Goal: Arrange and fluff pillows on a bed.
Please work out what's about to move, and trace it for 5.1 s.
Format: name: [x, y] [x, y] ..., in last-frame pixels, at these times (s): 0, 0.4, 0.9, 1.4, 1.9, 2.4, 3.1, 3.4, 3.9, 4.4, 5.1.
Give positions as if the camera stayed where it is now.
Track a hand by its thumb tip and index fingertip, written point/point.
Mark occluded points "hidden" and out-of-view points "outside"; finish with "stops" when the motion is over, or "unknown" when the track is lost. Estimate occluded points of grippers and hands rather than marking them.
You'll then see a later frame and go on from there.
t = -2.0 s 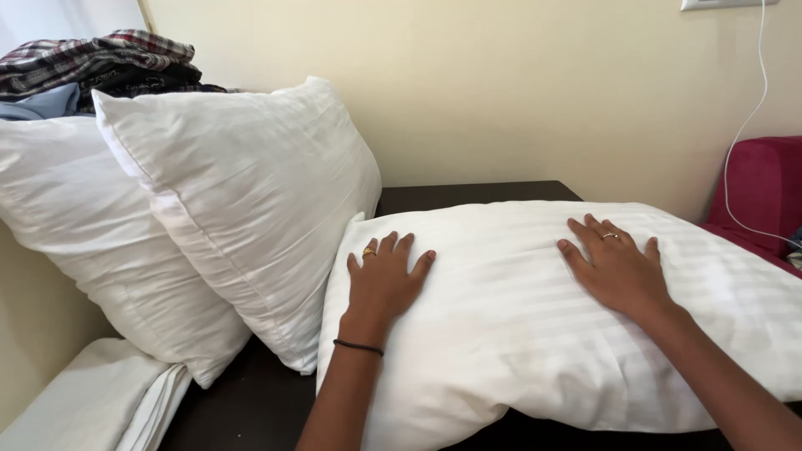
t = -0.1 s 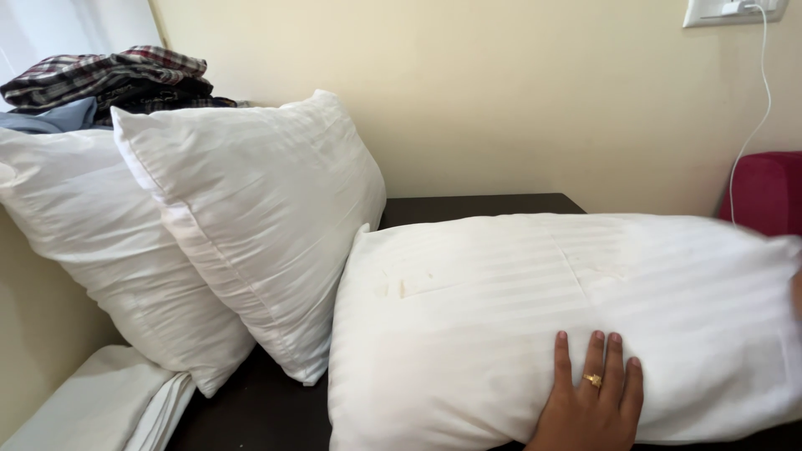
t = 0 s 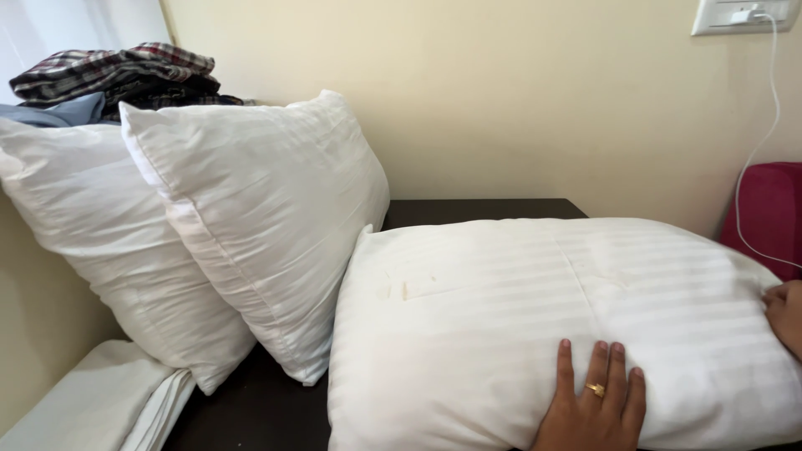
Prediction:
white striped pillow: [558, 332] [555, 314] [551, 301] [552, 295] [557, 278] [560, 280] [557, 265] [556, 255] stops
left hand: [636, 399]/[623, 373] [585, 389]/[601, 343] [536, 365]/[552, 323] [522, 365]/[527, 314] [507, 336]/[492, 296] [453, 370]/[473, 351] [422, 347]/[444, 318] [433, 340]/[448, 305] [429, 345]/[442, 308] [427, 344]/[430, 320] [417, 340]/[413, 328]

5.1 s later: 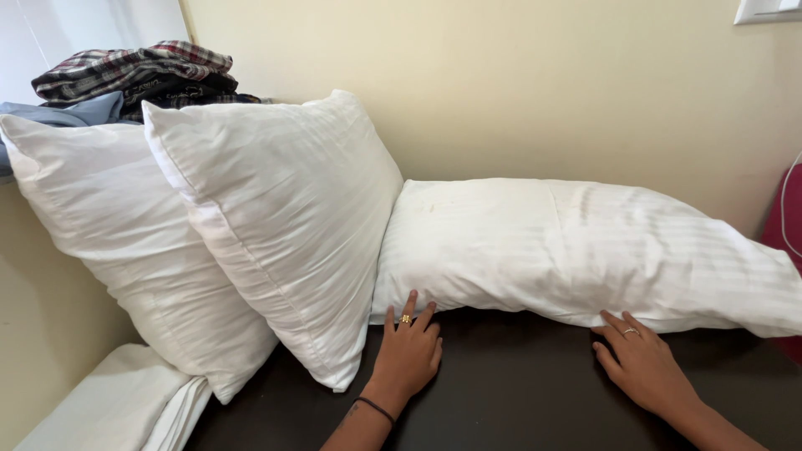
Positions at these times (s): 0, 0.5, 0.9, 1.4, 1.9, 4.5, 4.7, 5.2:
white striped pillow: [576, 253] [576, 253] [576, 253] [594, 257] [483, 210] stops
white striped pillow: [283, 222] [285, 225] [285, 229] [336, 195] [493, 320] [534, 329] [507, 293] [512, 320]
left hand: [436, 342]/[431, 329] [298, 214]/[185, 205] [272, 238]/[233, 230] [374, 233]/[313, 168] [481, 298]/[459, 254] [511, 322]/[453, 259] [463, 282]/[415, 244] [474, 320]/[421, 279]
right hand: [599, 351]/[600, 329] [601, 356]/[599, 335] [607, 350]/[621, 315] [614, 305]/[622, 284] [734, 291]/[693, 312] unknown

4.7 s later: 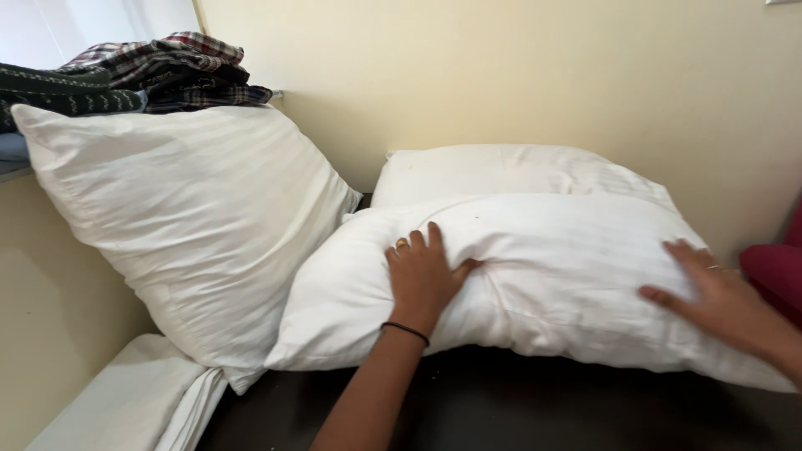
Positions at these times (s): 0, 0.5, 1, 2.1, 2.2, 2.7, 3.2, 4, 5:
white striped pillow: [526, 278] [531, 305] [523, 326] [520, 341] [524, 340] [519, 310] [524, 318] [525, 326] [515, 331]
left hand: [482, 266]/[431, 228] [495, 304]/[439, 263] [472, 265]/[440, 236] [443, 252]/[411, 247] [430, 244]/[400, 250] [450, 259]/[428, 252] [486, 294]/[437, 272] [496, 293]/[440, 274] [578, 370]/[535, 294]
right hand: [652, 287]/[676, 245] [684, 280]/[712, 287] [706, 327]/[729, 327] [594, 241]/[616, 248] [599, 241]/[620, 248] [588, 257]/[593, 245] [521, 259]/[518, 250] [615, 237]/[613, 225] [471, 276]/[461, 259]

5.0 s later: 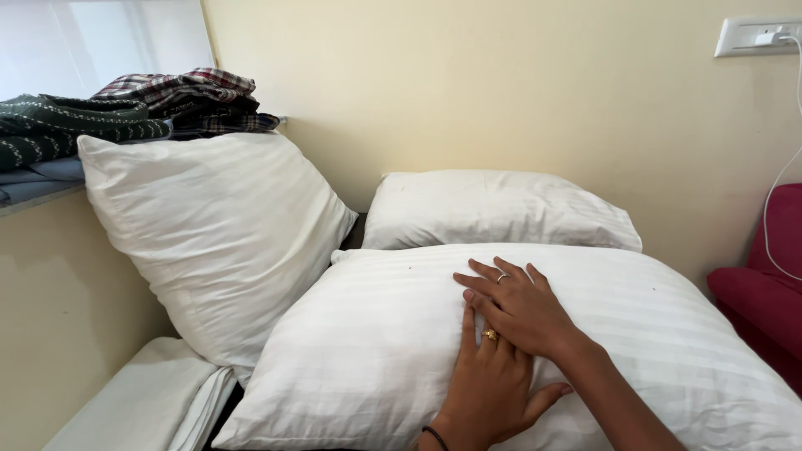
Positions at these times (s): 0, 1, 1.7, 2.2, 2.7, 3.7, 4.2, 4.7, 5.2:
white striped pillow: [508, 351] [504, 349] [504, 355] [506, 352] [503, 371] [498, 373] [520, 411] [508, 399] [508, 391]
left hand: [567, 391]/[526, 316] [388, 287]/[361, 275] [490, 332]/[469, 284] [464, 309]/[422, 299] [458, 306]/[429, 295] [459, 302]/[435, 291] [424, 293]/[400, 294] [525, 356]/[464, 300] outside/[531, 333]
right hand: [466, 296]/[457, 280] [625, 284]/[639, 270] [484, 291]/[494, 265] [556, 270]/[561, 268] [507, 290]/[521, 286] [628, 294]/[650, 287] [637, 296]/[655, 290] [635, 298]/[658, 292] [625, 290]/[635, 285]

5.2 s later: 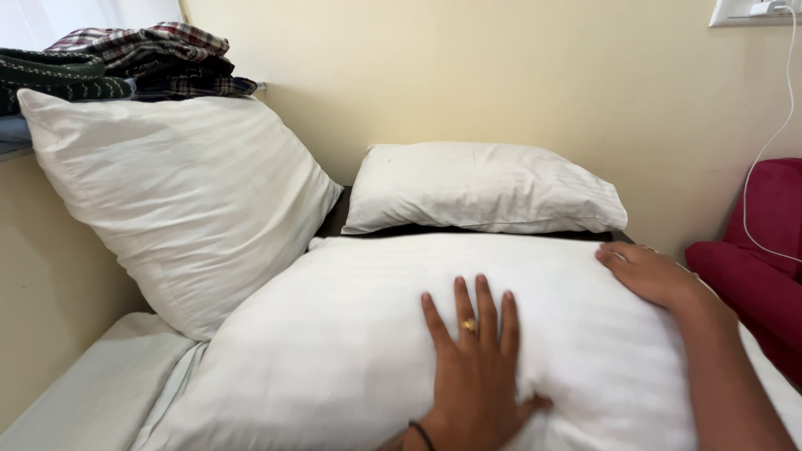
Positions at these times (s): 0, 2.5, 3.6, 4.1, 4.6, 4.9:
white striped pillow: [482, 348] [493, 257] [490, 271] stops
left hand: [547, 406]/[505, 291] [260, 204]/[251, 191] [426, 297]/[418, 260] [395, 297]/[379, 256] [504, 371]/[463, 294] [464, 344]/[461, 298]
right hand: [597, 253]/[607, 249] [685, 228]/[689, 216] [452, 293]/[445, 255] [572, 265]/[586, 236] [483, 282]/[506, 243] [464, 296]/[475, 255]

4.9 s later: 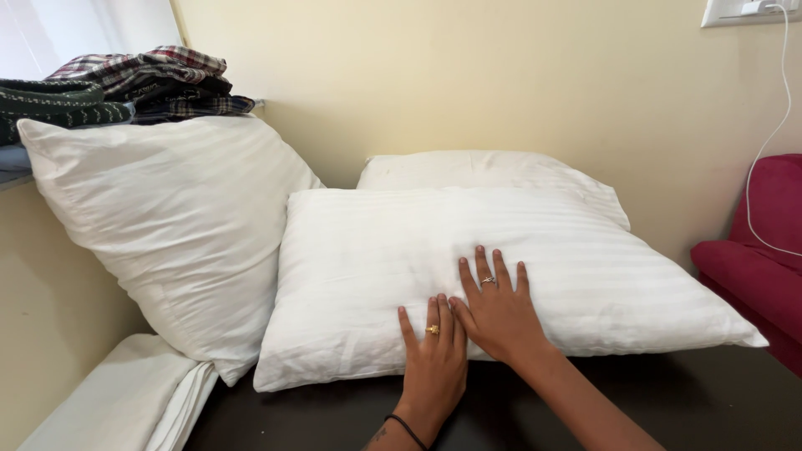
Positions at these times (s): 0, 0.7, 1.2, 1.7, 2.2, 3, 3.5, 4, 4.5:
white striped pillow: [482, 279] [479, 274] [480, 296] [470, 327] [475, 322] [460, 324] stops
left hand: [458, 349]/[452, 303] [446, 328]/[454, 312] [471, 356]/[475, 357] unknown
right hand: [456, 301]/[465, 260] [464, 297]/[466, 258] [491, 250]/[514, 231] [493, 246]/[496, 239] [436, 278]/[429, 251] [545, 246]/[539, 238] [574, 240]/[573, 232] [569, 240]/[568, 232] [571, 242]/[573, 237]

